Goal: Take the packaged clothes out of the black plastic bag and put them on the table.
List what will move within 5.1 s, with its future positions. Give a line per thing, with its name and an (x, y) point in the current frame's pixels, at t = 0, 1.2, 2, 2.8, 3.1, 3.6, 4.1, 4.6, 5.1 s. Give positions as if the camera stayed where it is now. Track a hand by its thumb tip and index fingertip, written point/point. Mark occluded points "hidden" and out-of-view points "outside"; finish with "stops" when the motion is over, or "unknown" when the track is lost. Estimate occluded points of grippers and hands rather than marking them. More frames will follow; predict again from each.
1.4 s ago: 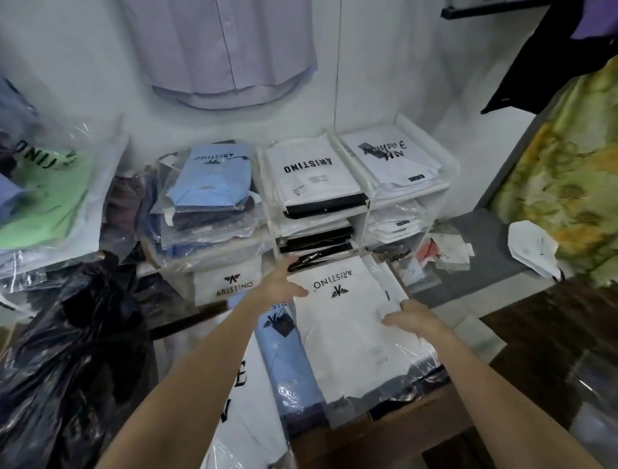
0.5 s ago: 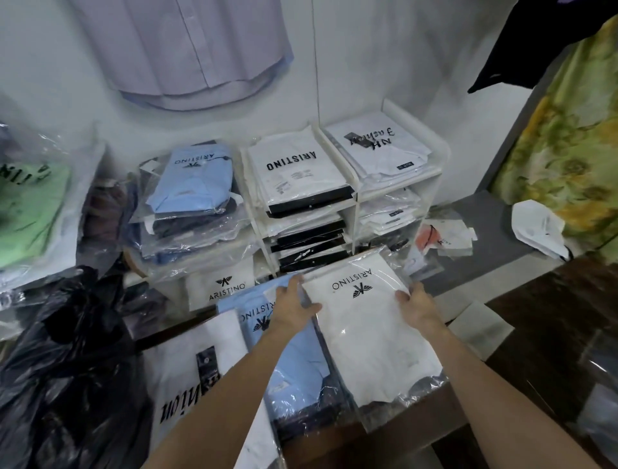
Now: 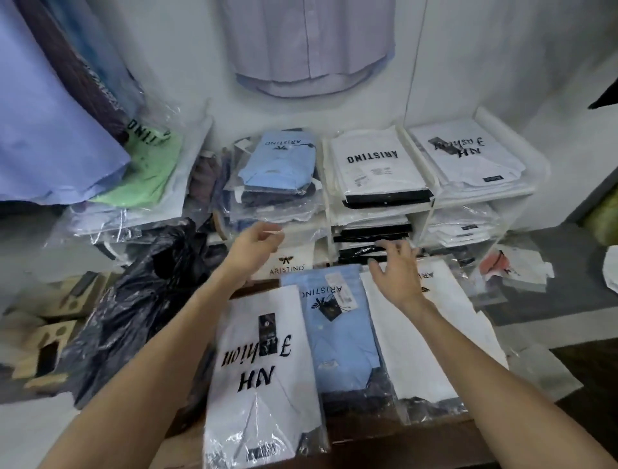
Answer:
black plastic bag: (140, 314) (151, 362) (150, 355) (156, 342) (153, 320) stops
white Aristino undershirt pack with black header: hidden (160, 331) (143, 312) (226, 237) (288, 205) (399, 316) (405, 340) (363, 308) (401, 316)
left hand: (282, 235)/(281, 232) (153, 362)/(141, 322) (151, 360)/(87, 323) (179, 277)/(163, 238) (219, 223)/(217, 222) (350, 253)/(348, 246) (359, 279)/(361, 270) (303, 260)/(297, 256) (309, 266)/(295, 256)
right hand: (372, 263)/(377, 248) (185, 328)/(196, 304) (160, 287)/(152, 283) (271, 190)/(275, 191) (355, 162)/(351, 169) (444, 311)/(442, 289) (435, 318)/(442, 310) (397, 286)/(395, 290) (433, 282)/(430, 291)

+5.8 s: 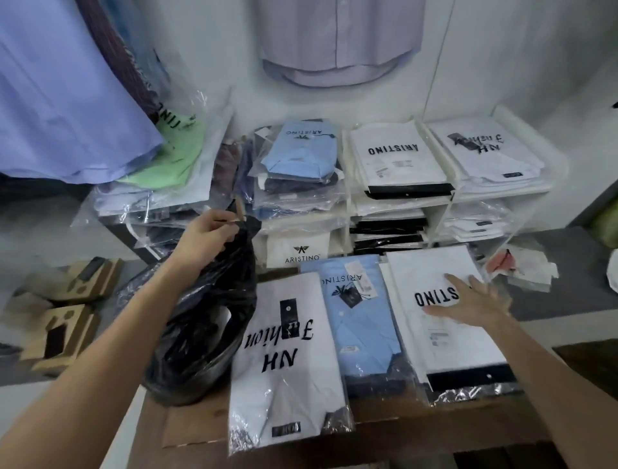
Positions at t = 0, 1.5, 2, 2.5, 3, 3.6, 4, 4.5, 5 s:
black plastic bag: (198, 314) (206, 331) (184, 342) (186, 321) stops
white Aristino undershirt pack with black header: (449, 317) (441, 303) stops
white Aristino undershirt pack with black header: hidden (198, 291) (149, 251) (118, 237) (209, 153) (248, 175) (278, 283) (339, 327) (409, 263)
periwinkle blue packaged briefs: hidden hidden (95, 309) (94, 233) hidden hidden hidden (265, 304) (338, 312)
left hand: (237, 228)/(237, 222) (194, 345)/(170, 290) (154, 279)/(121, 252) (59, 162)/(63, 169) (103, 130)/(139, 152) (235, 178)/(226, 157) (294, 257)/(292, 239) (296, 272)/(300, 246) (340, 235)/(338, 234)
right hand: (422, 308)/(449, 274) (193, 272)/(202, 269) (149, 223)/(141, 216) (124, 246)/(123, 166) (237, 160)/(241, 141) (268, 171)/(337, 103) (296, 249)/(284, 213) (356, 282)/(360, 276) (456, 226)/(447, 220)

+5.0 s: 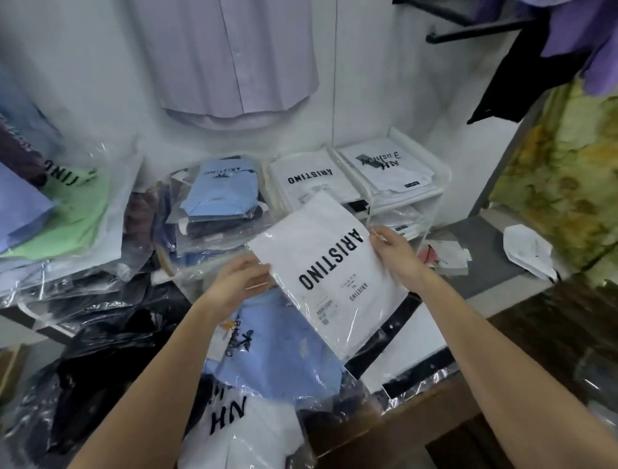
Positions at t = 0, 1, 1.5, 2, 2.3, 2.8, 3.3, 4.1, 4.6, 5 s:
black plastic bag: (101, 377) (101, 377) (101, 377) (101, 377) (101, 377) (101, 377) (114, 413) (39, 458) outside outside
white Aristino undershirt pack with black header: (338, 280) (395, 315) stops
periwinkle blue packaged briefs: (275, 348) (279, 341) (266, 315) (304, 336) (298, 340) (293, 346) (267, 383) stops
navy packaged briefs: hidden hidden hidden (169, 401) (169, 401) (169, 401) (169, 401) (107, 385) (80, 377) (108, 347)
left hand: (270, 268)/(268, 267) (225, 304)/(219, 295) (228, 305)/(216, 308) (278, 335)/(271, 315) (273, 349)/(263, 323) (261, 356)/(255, 322) (126, 336)/(142, 330) (76, 359)/(95, 349) (52, 357)/(40, 376) (41, 295)/(38, 320)
right hand: (371, 239)/(363, 235) (260, 324)/(272, 300) (273, 283)/(271, 287) (313, 340)/(321, 319) (308, 346)/(312, 313) (301, 355)/(320, 313) (171, 346)/(157, 354) (107, 381)/(93, 357) (143, 390)/(137, 355) (182, 415)/(203, 385)

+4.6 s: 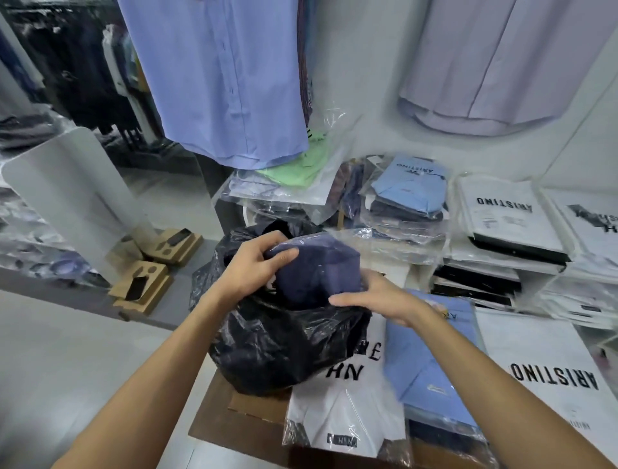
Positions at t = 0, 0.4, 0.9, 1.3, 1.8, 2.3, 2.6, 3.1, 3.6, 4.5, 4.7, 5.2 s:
black plastic bag: (280, 324) (280, 324) (280, 324) (280, 324) (323, 317) (303, 318) (298, 326) (315, 306) (316, 302) (301, 293) (252, 299) (258, 292)
navy packaged briefs: (317, 273) (349, 263) (415, 292) (481, 319) (434, 350) (433, 342) stops
lavender checked packaged briefs: hidden hidden hidden hidden hidden hidden hidden (325, 314) (312, 306) (311, 303) (334, 338) (386, 344)
left hand: (296, 250)/(286, 259) (325, 206)/(314, 222) (441, 259)/(423, 223) (395, 291)/(388, 274) (336, 280)/(346, 268) (317, 313)/(320, 297) (296, 330)/(304, 313) (280, 295)/(273, 296) (288, 321)/(302, 270) (258, 295)/(265, 238) (250, 306)/(253, 261) (208, 289)/(204, 272)
right hand: (331, 307)/(329, 281) (356, 343)/(352, 332) (454, 233)/(420, 237) (483, 278)/(468, 271) (470, 394)/(475, 392) (331, 321)/(325, 324) (298, 344)/(301, 328) (331, 291)/(325, 292) (309, 288)/(314, 295) (339, 291)/(329, 291) (362, 305)/(341, 295) (426, 321)/(406, 304)

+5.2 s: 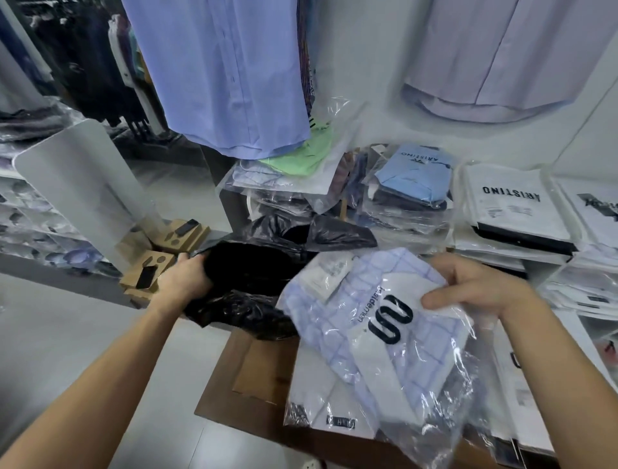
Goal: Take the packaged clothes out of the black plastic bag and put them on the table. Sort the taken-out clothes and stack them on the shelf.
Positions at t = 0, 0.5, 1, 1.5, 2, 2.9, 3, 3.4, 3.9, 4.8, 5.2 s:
black plastic bag: (261, 280) (280, 278) (305, 289) (292, 282) stops
white Aristino undershirt pack with black header: (536, 382) (536, 382) (536, 382) (536, 382) (536, 382) (555, 386) (554, 380) (565, 390) (576, 392) (593, 392) (580, 388)
lavender checked packaged briefs: (381, 329) (422, 348) (429, 336) (434, 334) (433, 357) (429, 343) stops
left hand: (211, 277)/(207, 259) (228, 292)/(225, 259) (278, 301)/(285, 269) (413, 327)/(407, 311) (421, 333)/(389, 302) (499, 319)/(481, 299) (523, 328)/(505, 316) (548, 347)/(513, 319) (562, 348)/(518, 319) (562, 357)/(502, 334) (564, 346)/(532, 352)
right hand: (421, 307)/(402, 291) (466, 374)/(454, 345) (461, 314)/(457, 312) (471, 326)/(479, 339) (467, 322)/(470, 334) (546, 328)/(556, 329) (568, 342)/(584, 348) (567, 356)/(577, 367) (581, 365)/(571, 368) (612, 369)/(614, 373) (595, 352)/(600, 350)

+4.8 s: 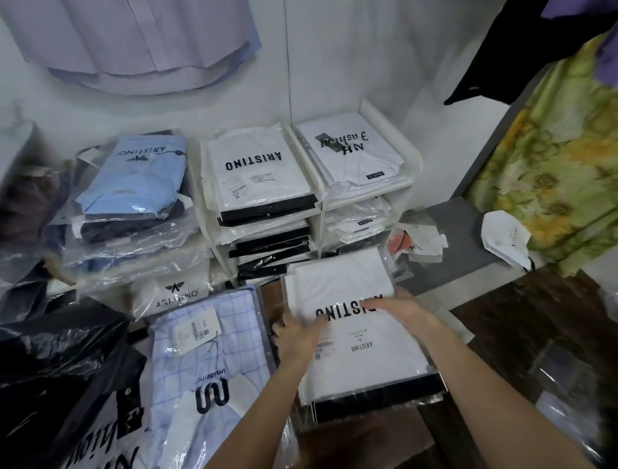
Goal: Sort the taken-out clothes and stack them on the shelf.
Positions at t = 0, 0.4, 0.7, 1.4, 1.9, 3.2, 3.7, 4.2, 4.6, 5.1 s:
white Aristino undershirt pack with black header: (357, 331) (345, 337) (343, 309) (255, 145) (252, 156) (258, 154) stops
lavender checked packaged briefs: (212, 382) (212, 382) (212, 382) (212, 382) (212, 382) (220, 385) (264, 347) (242, 346) (118, 230) (104, 153)
left hand: (328, 315)/(289, 312) (323, 307)/(313, 318) (331, 286)/(298, 292) (236, 127)/(199, 128) (241, 147)/(207, 143) (180, 333)/(176, 355) (237, 321)/(196, 323) (226, 322)/(224, 311) (95, 216)/(77, 206) (80, 138)/(40, 118)
right hand: (357, 309)/(373, 297) (342, 302)/(355, 287) (349, 285)/(350, 277) (268, 115)/(282, 107) (270, 135)/(290, 128) (211, 350)/(256, 328) (262, 293)/(286, 299) (242, 323)/(248, 302) (119, 191)/(155, 167) (127, 139)/(151, 113)

